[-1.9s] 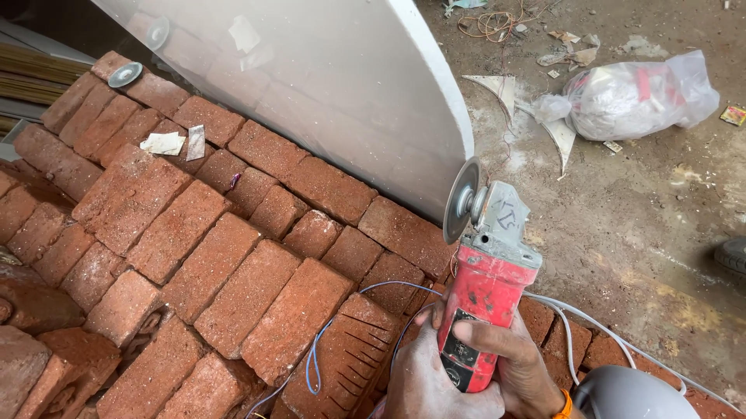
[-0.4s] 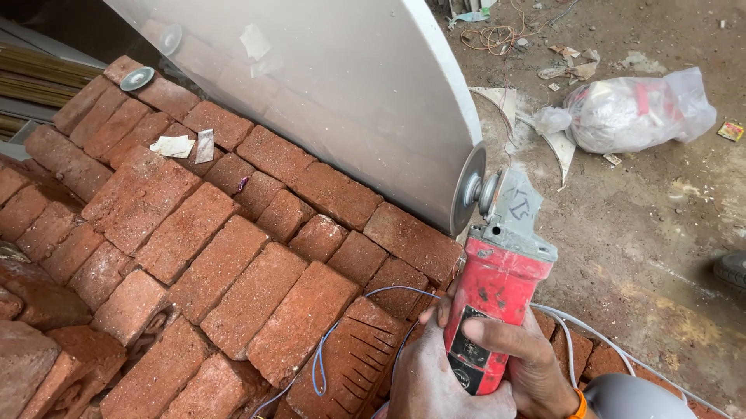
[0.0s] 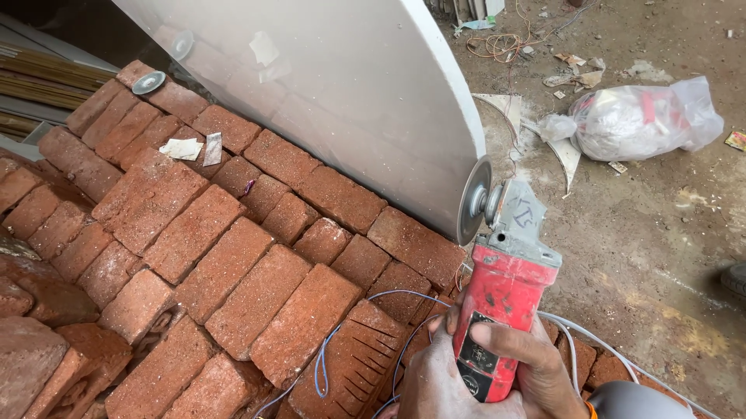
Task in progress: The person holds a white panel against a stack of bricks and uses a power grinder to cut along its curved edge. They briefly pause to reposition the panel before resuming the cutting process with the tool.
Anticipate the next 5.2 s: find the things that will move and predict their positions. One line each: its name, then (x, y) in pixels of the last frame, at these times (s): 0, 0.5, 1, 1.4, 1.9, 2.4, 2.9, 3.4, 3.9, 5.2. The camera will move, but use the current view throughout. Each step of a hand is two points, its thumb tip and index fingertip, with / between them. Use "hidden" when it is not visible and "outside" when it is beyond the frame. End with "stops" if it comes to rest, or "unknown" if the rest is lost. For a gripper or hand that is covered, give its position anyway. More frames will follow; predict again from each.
red angle grinder: (507, 285) (508, 292) (553, 296) (547, 297) (569, 292) (610, 295) (626, 297) (549, 314) (450, 328) (415, 285)
right hand: (479, 330)/(466, 297) (483, 345)/(467, 309) (539, 343)/(515, 299) (526, 348)/(513, 300) (586, 333)/(559, 304) (604, 319)/(587, 303) (614, 322)/(590, 300) (529, 343)/(510, 318) (423, 372)/(418, 321) (409, 335)/(384, 279)

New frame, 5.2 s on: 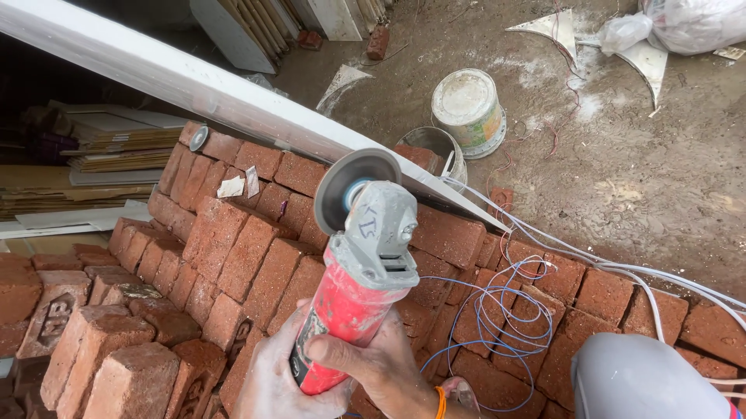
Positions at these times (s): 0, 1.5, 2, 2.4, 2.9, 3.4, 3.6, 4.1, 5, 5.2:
red angle grinder: (358, 285) (369, 286) (379, 285) (382, 287) (413, 305) (430, 282) (440, 273) stops
left hand: (354, 372)/(341, 299) (360, 361)/(340, 297) (365, 369)/(341, 294) (371, 369)/(343, 290) (393, 387)/(371, 317) (422, 374)/(396, 301) (435, 362)/(407, 293) (438, 361)/(408, 289) (438, 365)/(400, 290) (440, 367)/(403, 291)
right hand: (320, 342)/(327, 284) (329, 336)/(337, 279) (343, 330)/(343, 290) (347, 328)/(344, 291) (375, 342)/(374, 315) (393, 323)/(391, 306) (407, 312)/(402, 297) stops

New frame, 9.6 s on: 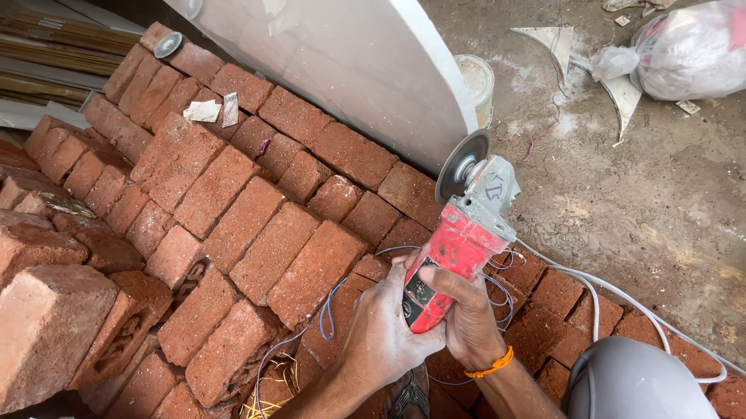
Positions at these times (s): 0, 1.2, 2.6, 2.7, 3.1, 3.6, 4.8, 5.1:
red angle grinder: (466, 234) (577, 236) (505, 263) (480, 266) (441, 241) (441, 225) (484, 221) (485, 220)
left hand: (450, 322)/(423, 239) (380, 140)/(394, 90) (444, 320)/(433, 276) (420, 312)/(416, 279) (440, 326)/(413, 252) (423, 325)/(402, 251) (472, 307)/(452, 243) (472, 310)/(450, 239)
right hand: (428, 272)/(417, 254) (579, 258)/(557, 253) (466, 296)/(452, 262) (452, 305)/(438, 265) (423, 288)/(402, 243) (444, 259)/(409, 229) (471, 242)/(429, 238) (474, 245)/(429, 238)

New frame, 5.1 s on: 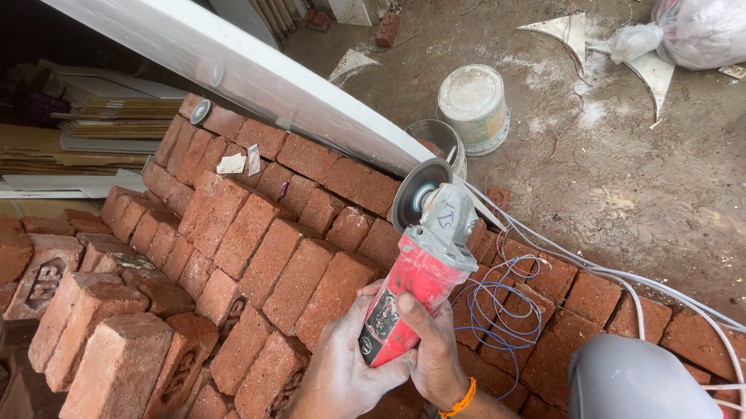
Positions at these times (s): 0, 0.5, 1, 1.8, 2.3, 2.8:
red angle grinder: (425, 268) (428, 265) (430, 266) (432, 262) (390, 282) (391, 272)
left hand: (413, 358)/(396, 288) (423, 357)/(401, 289) (426, 358)/(403, 291) (424, 357)/(403, 289) (384, 373)/(360, 300) (384, 367)/(362, 297)
right hand: (406, 297)/(380, 287) (409, 292)/(384, 287) (410, 291)/(386, 286) (411, 289)/(384, 287) (370, 321)/(351, 298) (369, 313)/(349, 290)

